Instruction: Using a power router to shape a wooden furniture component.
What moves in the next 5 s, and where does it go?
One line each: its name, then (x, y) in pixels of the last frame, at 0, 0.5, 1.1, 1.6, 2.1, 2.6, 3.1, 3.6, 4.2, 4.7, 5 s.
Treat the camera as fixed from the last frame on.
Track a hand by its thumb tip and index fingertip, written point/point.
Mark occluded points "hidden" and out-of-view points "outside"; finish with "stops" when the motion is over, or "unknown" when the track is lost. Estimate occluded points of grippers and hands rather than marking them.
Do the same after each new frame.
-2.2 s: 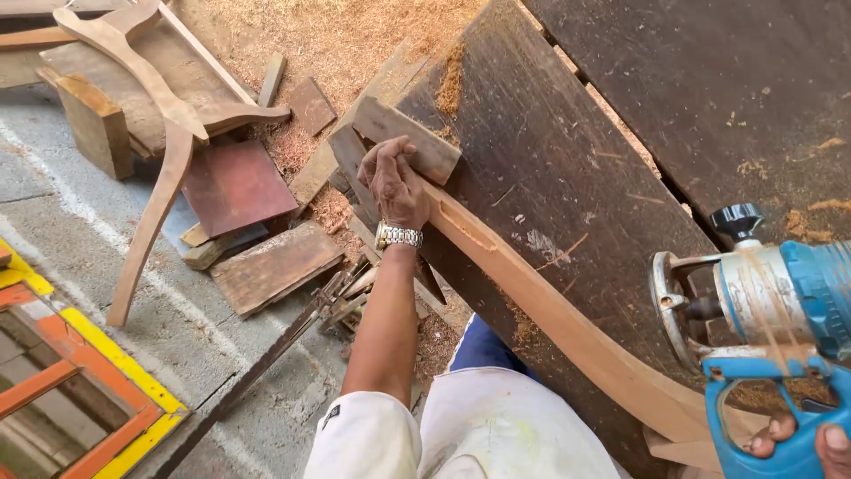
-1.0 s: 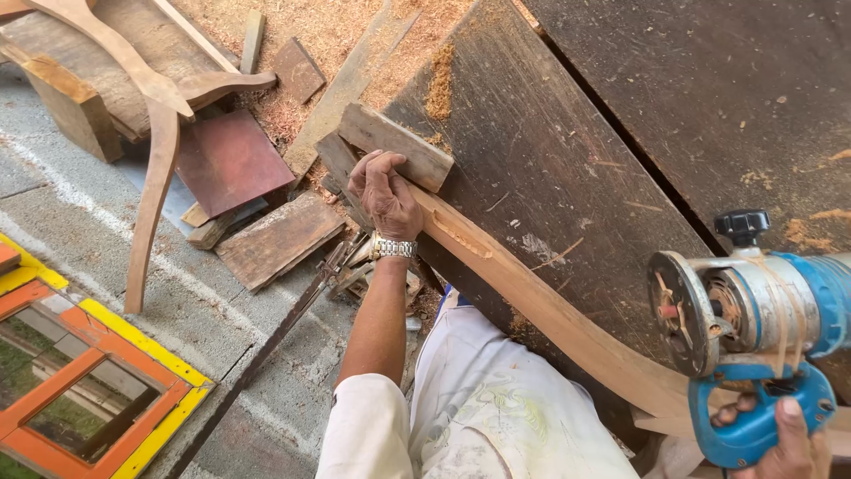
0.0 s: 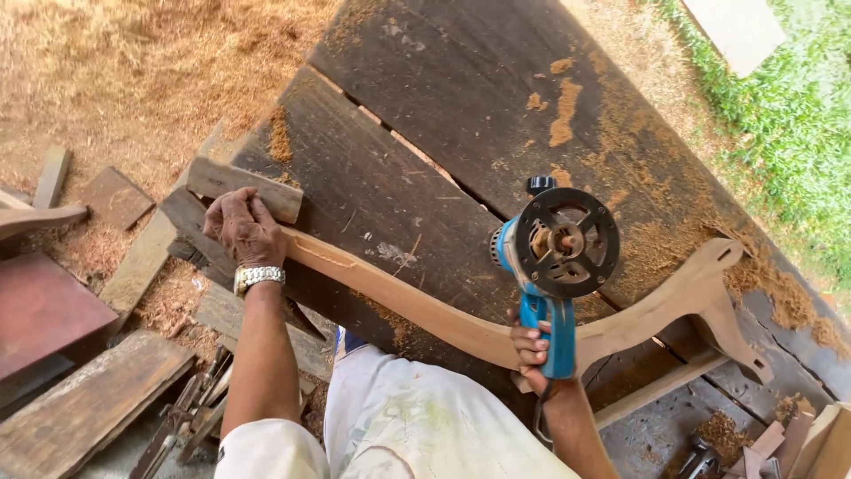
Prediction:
blue and silver power router: (548, 253) (535, 250) (533, 241) (540, 231) stops
left hand: (254, 197)/(254, 192) (290, 181)/(281, 174) (534, 183)/(527, 182) (530, 173)/(524, 173) stops
right hand: (543, 324)/(513, 315) (564, 300)/(542, 293) (542, 301)/(569, 282) (588, 265)/(599, 247) (591, 260)/(602, 253) stops

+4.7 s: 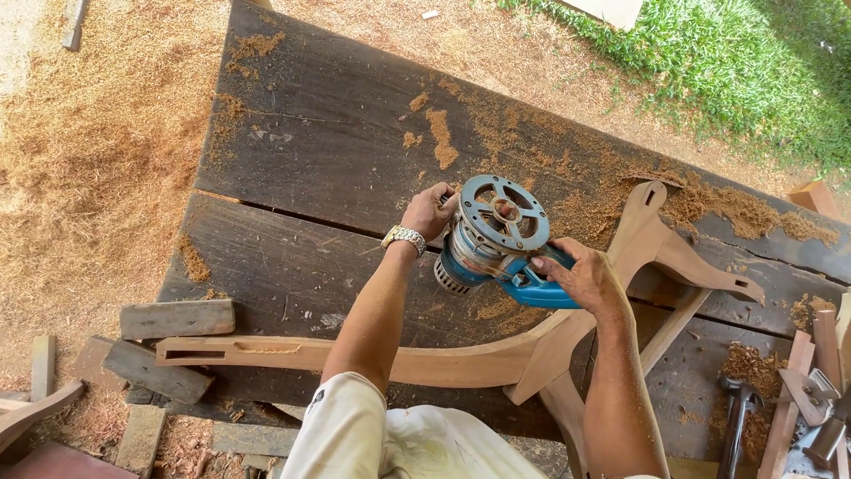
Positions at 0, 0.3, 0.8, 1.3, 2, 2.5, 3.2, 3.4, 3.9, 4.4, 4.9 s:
blue and silver power router: (484, 243) (484, 244) (487, 245) (490, 247) (489, 253) (490, 257) (487, 263) (486, 263) (486, 268) (488, 266) (486, 273)
left hand: (459, 195)/(454, 201) (461, 196)/(456, 200) (462, 197)/(458, 200) (465, 197)/(461, 200) (469, 201)/(465, 204) (473, 202)/(468, 205) (473, 203)/(470, 204) (473, 201)/(471, 199) (475, 203)/(474, 198) (481, 201)/(478, 198) (471, 214)/(464, 190)
right hand: (533, 260)/(546, 246) (536, 260)/(547, 245) (537, 261)/(550, 246) (545, 269)/(559, 248) (520, 252)/(529, 227) (510, 246)/(523, 245) (516, 258)/(520, 241) (522, 268)/(526, 232) (506, 263)/(516, 257) (506, 260)/(521, 263) (507, 271)/(515, 258)

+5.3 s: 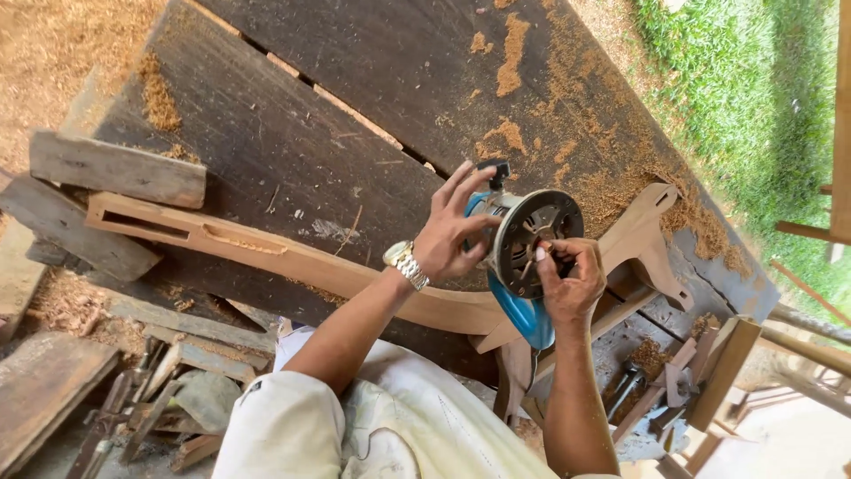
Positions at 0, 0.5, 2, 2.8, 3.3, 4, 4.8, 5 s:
blue and silver power router: (512, 246) (511, 249) (510, 238) (510, 235) (542, 258) (540, 261) (544, 256) (539, 262)
left hand: (481, 238)/(499, 227) (511, 240)/(540, 221) (516, 243)/(532, 220) (516, 239)/(521, 223) (536, 268)/(555, 229) (521, 263)/(555, 232) (512, 246)/(529, 215) (470, 272)/(484, 256)
right hand: (541, 249)/(555, 249) (555, 251)/(564, 244) (595, 241)/(575, 224) (581, 232)/(568, 227) (552, 295)/(529, 299) (540, 287)/(504, 294) (534, 298)/(518, 311) (530, 319)/(509, 313)

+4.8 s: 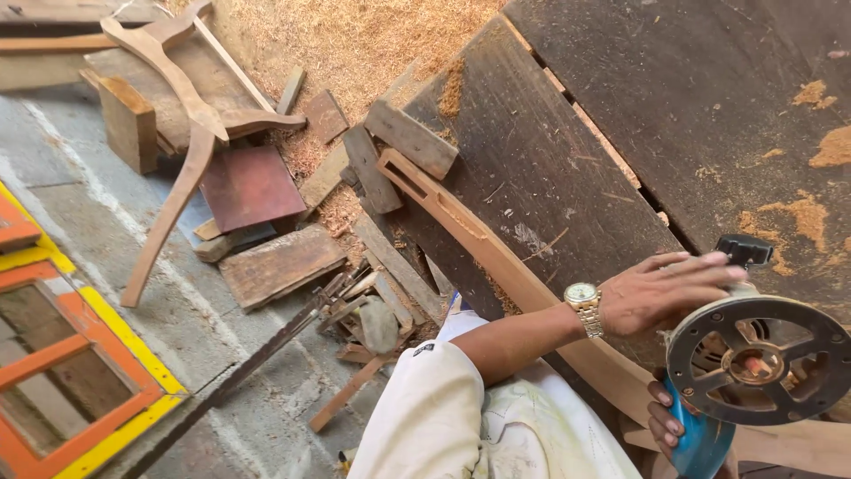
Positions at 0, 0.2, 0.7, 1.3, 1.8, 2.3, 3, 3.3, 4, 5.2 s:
blue and silver power router: (738, 353) (732, 360) (712, 357) (667, 340) (501, 290) (492, 285) (492, 290) (490, 287) (494, 287) (485, 287)
left hand: (690, 322)/(726, 293) (623, 330)/(645, 318) (512, 337)/(489, 297) (480, 337)/(462, 298) (480, 328)/(437, 299) (472, 294)/(454, 280) (475, 279)/(458, 269) (475, 276)/(460, 266) (477, 279)/(461, 269) (470, 283)/(457, 273)
right hand: (707, 400)/(678, 405) (692, 422)/(665, 402) (696, 426)/(669, 404) (666, 421)/(704, 393) (550, 346)/(592, 346) (540, 337)/(573, 343) (525, 363)/(534, 341) (530, 365)/(536, 340) (537, 351)/(544, 337) (532, 346)/(541, 330)

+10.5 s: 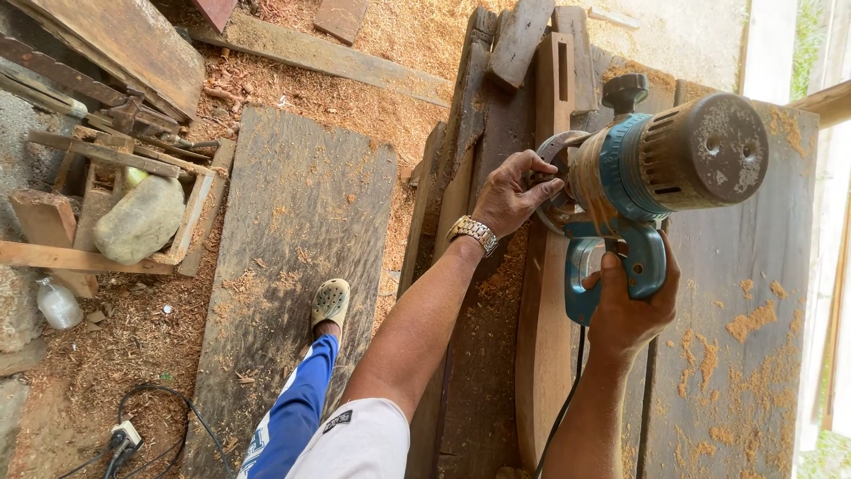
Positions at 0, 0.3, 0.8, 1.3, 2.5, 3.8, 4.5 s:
blue and silver power router: (636, 170) (636, 174) (637, 183) (640, 188) (641, 182) (639, 175) (639, 186)

